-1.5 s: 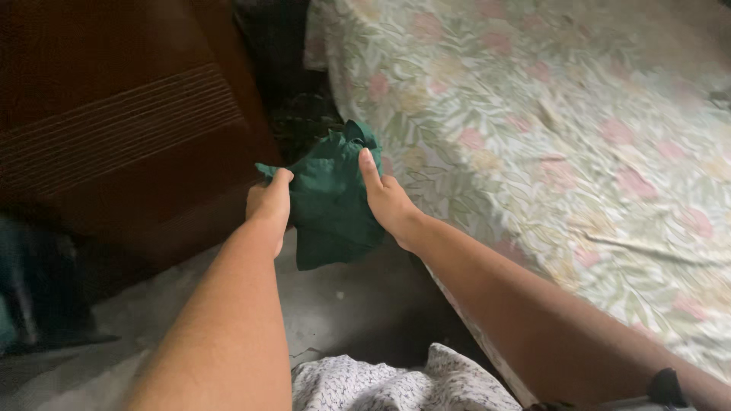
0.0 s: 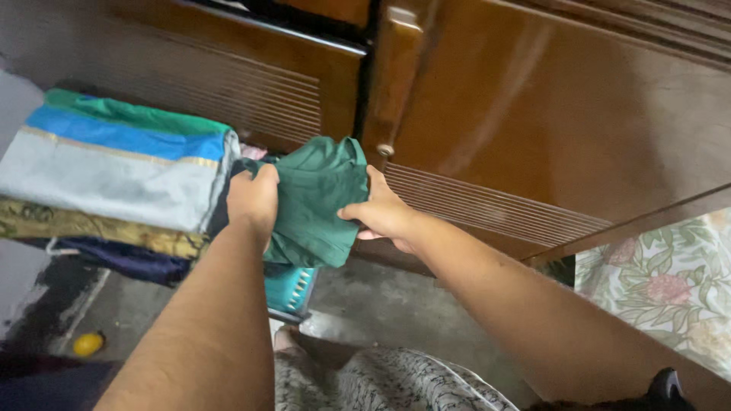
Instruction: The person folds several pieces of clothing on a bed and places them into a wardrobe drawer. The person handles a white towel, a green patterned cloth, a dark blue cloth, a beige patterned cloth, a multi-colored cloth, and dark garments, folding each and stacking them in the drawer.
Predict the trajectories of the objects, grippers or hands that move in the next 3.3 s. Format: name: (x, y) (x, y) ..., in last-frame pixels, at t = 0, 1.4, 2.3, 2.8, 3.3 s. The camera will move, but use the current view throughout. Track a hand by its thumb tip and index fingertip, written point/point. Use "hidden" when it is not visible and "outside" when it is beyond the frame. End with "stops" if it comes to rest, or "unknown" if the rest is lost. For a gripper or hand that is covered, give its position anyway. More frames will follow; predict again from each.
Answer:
dark green folded garment: (313, 202) (251, 194) (258, 192) stops
left hand: (271, 174)/(260, 179) (259, 229)/(262, 176) (277, 167)/(276, 131) (277, 146)/(281, 103) (272, 141)/(285, 102)
right hand: (340, 215)/(371, 166) (278, 248)/(274, 190) (280, 167)/(286, 137) (284, 157)/(291, 112) (281, 154)/(289, 111)

